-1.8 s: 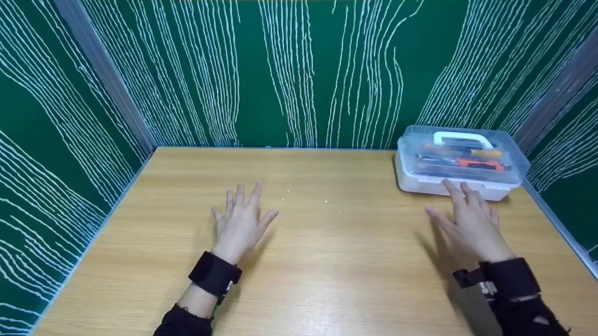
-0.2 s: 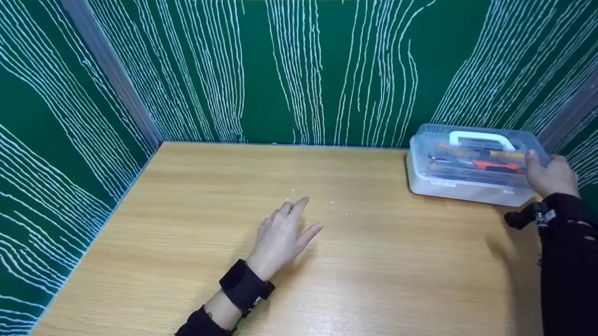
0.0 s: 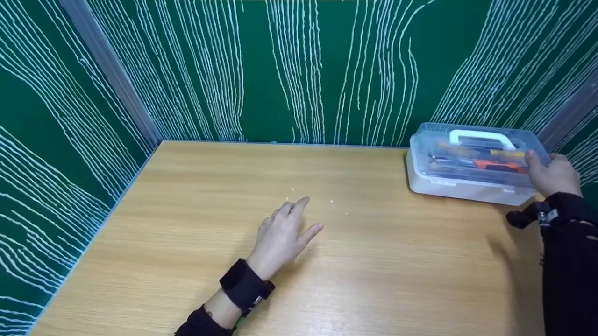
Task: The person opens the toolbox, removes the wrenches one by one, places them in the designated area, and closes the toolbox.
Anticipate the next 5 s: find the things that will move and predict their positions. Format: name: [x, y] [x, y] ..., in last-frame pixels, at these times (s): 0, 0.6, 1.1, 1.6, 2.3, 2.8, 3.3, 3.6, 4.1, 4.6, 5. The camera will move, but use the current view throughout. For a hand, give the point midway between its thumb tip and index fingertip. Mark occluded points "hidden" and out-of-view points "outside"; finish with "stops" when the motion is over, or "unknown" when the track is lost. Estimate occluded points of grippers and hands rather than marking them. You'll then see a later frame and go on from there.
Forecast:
translucent plastic toolbox with white handle: [477, 163] [470, 165] [450, 171] [434, 178] [413, 185] [394, 190] [379, 195] [376, 195] [365, 196] stops
left hand: [327, 209] [339, 212] [350, 210] [354, 209] [357, 200] [357, 193] [346, 188] [341, 185] [327, 175] [321, 174] [322, 179]
right hand: [560, 153] [547, 154] [527, 158] [511, 164] [487, 170] [462, 173] [447, 180] [444, 182] [439, 191] [432, 192] [430, 165]

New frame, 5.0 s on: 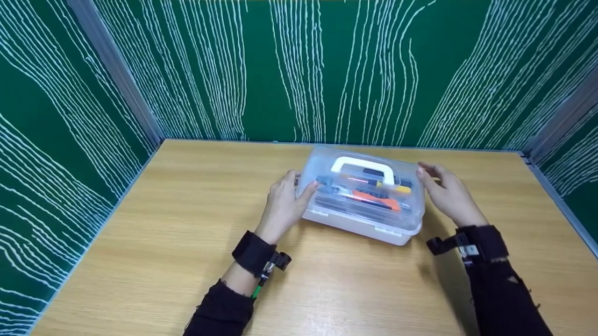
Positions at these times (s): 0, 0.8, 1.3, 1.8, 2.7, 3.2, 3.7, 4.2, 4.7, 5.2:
translucent plastic toolbox with white handle: [362, 195] [359, 198] [358, 202] [358, 206] [348, 211] [347, 213] stops
left hand: [323, 176] [320, 175] [317, 169] [316, 164] [319, 160] [325, 185] stops
right hand: [430, 164] [427, 173] [428, 189] [424, 207] [406, 228] [401, 216] [400, 222] [394, 228] [391, 229] [391, 223]

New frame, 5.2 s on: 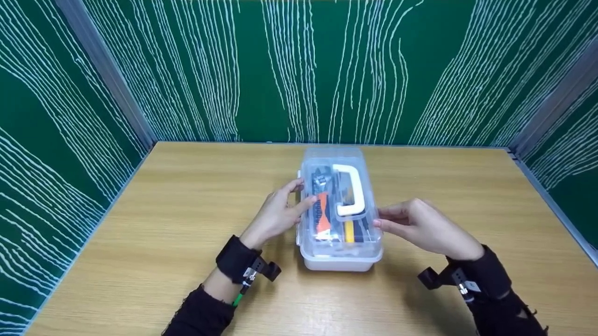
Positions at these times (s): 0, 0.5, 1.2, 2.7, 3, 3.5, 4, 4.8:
left hand: [321, 185] [323, 186] [323, 186] [350, 205] [367, 230] stops
right hand: [386, 218] [387, 221] [387, 220] [391, 197] stops

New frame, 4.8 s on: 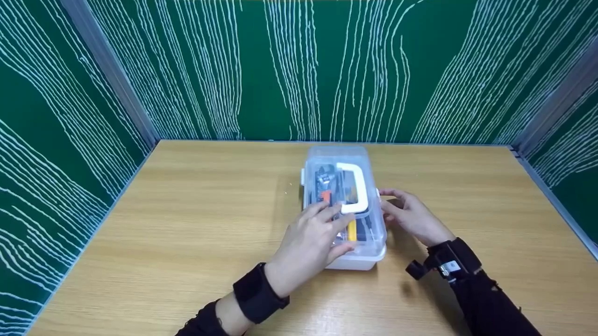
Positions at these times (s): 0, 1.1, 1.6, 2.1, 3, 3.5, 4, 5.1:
left hand: [368, 229] [367, 228] [368, 229] [367, 228] [367, 228] [369, 227] [335, 198] [331, 199]
right hand: [390, 196] [395, 196] [399, 202] [394, 207] [387, 208] [388, 208] [393, 205] [393, 203]

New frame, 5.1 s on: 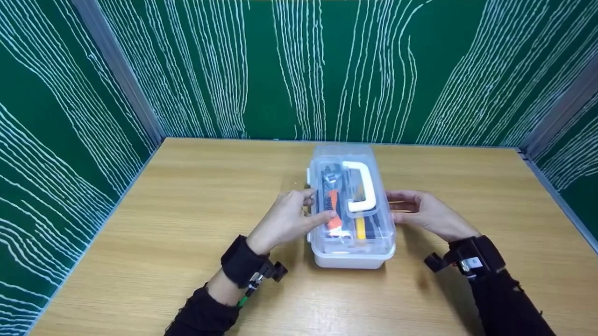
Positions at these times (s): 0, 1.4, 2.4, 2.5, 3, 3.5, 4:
translucent plastic toolbox with white handle: [350, 204] [364, 204] stops
left hand: [337, 199] [348, 198] [346, 198] [346, 198] [344, 193] [393, 212] [419, 210]
right hand: [398, 204] [411, 195] [409, 192] [408, 192] [407, 188] [411, 178] [412, 177]

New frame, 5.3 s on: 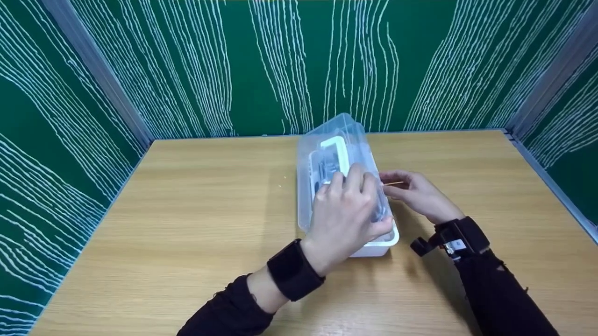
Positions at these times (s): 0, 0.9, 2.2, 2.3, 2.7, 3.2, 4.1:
left hand: [389, 196] [388, 195] [377, 194] [377, 194] [372, 191] [343, 185] [307, 184]

